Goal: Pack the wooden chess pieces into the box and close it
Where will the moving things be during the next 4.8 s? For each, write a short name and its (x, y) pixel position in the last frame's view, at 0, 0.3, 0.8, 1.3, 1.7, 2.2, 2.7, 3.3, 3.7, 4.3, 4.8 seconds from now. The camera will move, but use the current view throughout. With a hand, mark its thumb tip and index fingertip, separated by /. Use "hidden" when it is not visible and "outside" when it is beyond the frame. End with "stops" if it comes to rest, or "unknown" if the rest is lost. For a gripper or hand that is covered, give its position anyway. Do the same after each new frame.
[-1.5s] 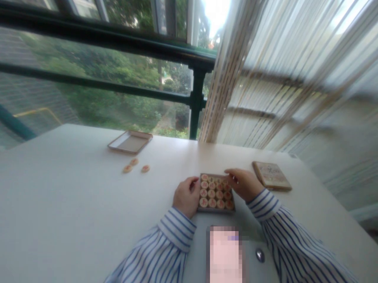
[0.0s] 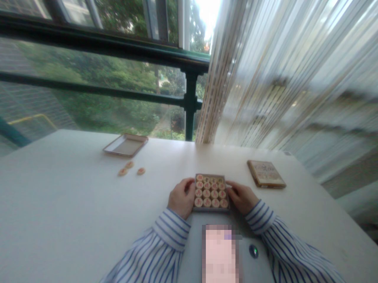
left hand: (194, 185)/(195, 181) (195, 185)/(195, 181) (193, 185)/(193, 180) (189, 185)/(188, 180) (164, 176)/(164, 173) (140, 171)/(140, 168) (125, 170)/(124, 166) (127, 175)/(126, 170) (127, 174)/(128, 171) (128, 171)/(127, 165) (129, 171)/(128, 166)
right hand: (228, 189)/(223, 183) (228, 189)/(223, 183) (232, 185)/(228, 181) (224, 179)/(222, 179) (203, 174)/(202, 174) (177, 171)/(176, 172) (163, 172)/(164, 174) (145, 172)/(146, 171) (143, 173)/(143, 172) (148, 173)/(148, 170) (154, 172)/(154, 169)

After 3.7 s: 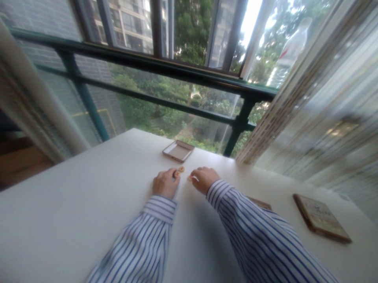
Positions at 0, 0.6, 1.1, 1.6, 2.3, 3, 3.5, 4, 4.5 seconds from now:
round wooden chess piece: (177, 174) (180, 171) (184, 172) (189, 174) (202, 179) (225, 187) (237, 190) (247, 193) (252, 195)
left hand: (179, 176)/(178, 172) (181, 173)/(180, 168) (185, 174)/(184, 169) (191, 176)/(187, 169) (202, 182)/(199, 172) (223, 189)/(220, 180) (233, 193)/(232, 183) (243, 196)/(242, 186) (247, 197)/(248, 188)
right hand: (194, 179)/(192, 177) (198, 180)/(196, 176) (205, 180)/(202, 177) (208, 182)/(205, 178) (219, 186)/(215, 180) (237, 190)/(232, 184) (248, 192)/(243, 187) (252, 195)/(247, 190) (255, 196)/(250, 191)

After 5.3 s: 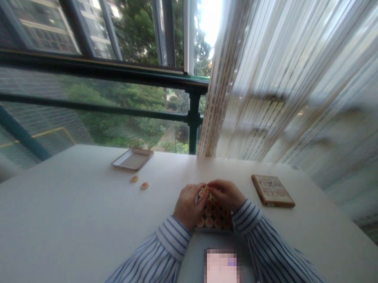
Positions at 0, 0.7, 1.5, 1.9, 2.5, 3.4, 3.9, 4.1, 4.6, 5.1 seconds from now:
left hand: (206, 195)/(206, 186) (202, 190)/(203, 187) (201, 189)/(202, 188) (196, 188)/(196, 188) (196, 190)/(197, 190) stops
right hand: (209, 191)/(206, 189) (208, 190)/(206, 189) (207, 195)/(205, 190) (212, 193)/(210, 190) (212, 197)/(212, 194) stops

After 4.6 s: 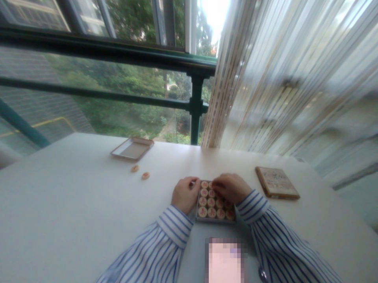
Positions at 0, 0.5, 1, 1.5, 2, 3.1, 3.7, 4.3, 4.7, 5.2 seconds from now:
left hand: (199, 181)/(199, 181) (200, 181)/(200, 182) (199, 181)/(199, 181) (200, 182)/(199, 181) (199, 181)/(199, 181) (197, 181)/(197, 180) (183, 183)/(184, 180) (156, 181)/(158, 177) (140, 178)/(139, 173) (136, 175)/(136, 169)
right hand: (214, 187)/(214, 188) (214, 187)/(214, 187) (215, 187)/(214, 187) (214, 187)/(215, 187) (215, 187)/(214, 188) (224, 179)/(218, 177) (214, 175)/(209, 175) (186, 171)/(183, 172) (169, 174)/(168, 173) (157, 172)/(157, 171)

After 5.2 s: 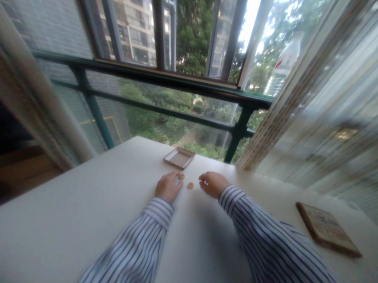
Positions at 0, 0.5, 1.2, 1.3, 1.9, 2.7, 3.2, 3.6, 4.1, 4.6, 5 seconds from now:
round wooden chess piece: (181, 176) (181, 177) (182, 173) (183, 173) (198, 178) (221, 184) (229, 188) (236, 192) (245, 197) (251, 201) (255, 203)
left hand: (181, 180)/(181, 175) (183, 178)/(182, 175) (184, 177)/(184, 173) (186, 177)/(185, 173) (201, 182)/(199, 177) (223, 189)/(221, 182) (231, 192)/(229, 185) (238, 195)/(236, 188) (247, 201)/(245, 192) (250, 207)/(250, 196) (254, 208)/(253, 198)
right hand: (202, 183)/(200, 181) (198, 182)/(197, 180) (203, 182)/(201, 180) (205, 182)/(203, 179) (220, 186)/(216, 182) (241, 192)/(235, 187) (248, 195)/(242, 190) (253, 198)/(247, 192) (260, 202)/(253, 196) (264, 207)/(257, 202) (265, 208)/(259, 203)

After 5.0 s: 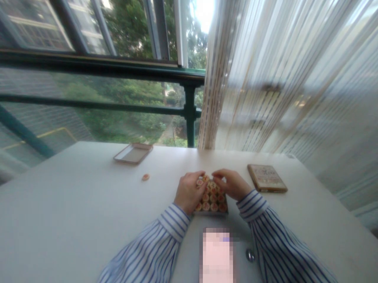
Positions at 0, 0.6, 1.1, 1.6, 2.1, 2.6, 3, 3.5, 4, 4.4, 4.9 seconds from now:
round wooden chess piece: (206, 178) (212, 176) (213, 177) (213, 177) (212, 177) (212, 177) (212, 178) (215, 182) stops
left hand: (206, 182)/(206, 174) (212, 180)/(211, 173) (213, 181)/(212, 174) (210, 177)/(210, 172) (211, 176)/(212, 176) (209, 175)/(211, 176) (209, 176)/(212, 178) (196, 170)/(197, 171) (197, 173)/(199, 174) stops
right hand: (215, 179)/(211, 177) (218, 177)/(215, 175) (216, 178)/(213, 176) (217, 177)/(214, 176) (216, 178)/(213, 176) (214, 181)/(212, 176) (214, 182)/(212, 179) (216, 183)/(216, 183) stops

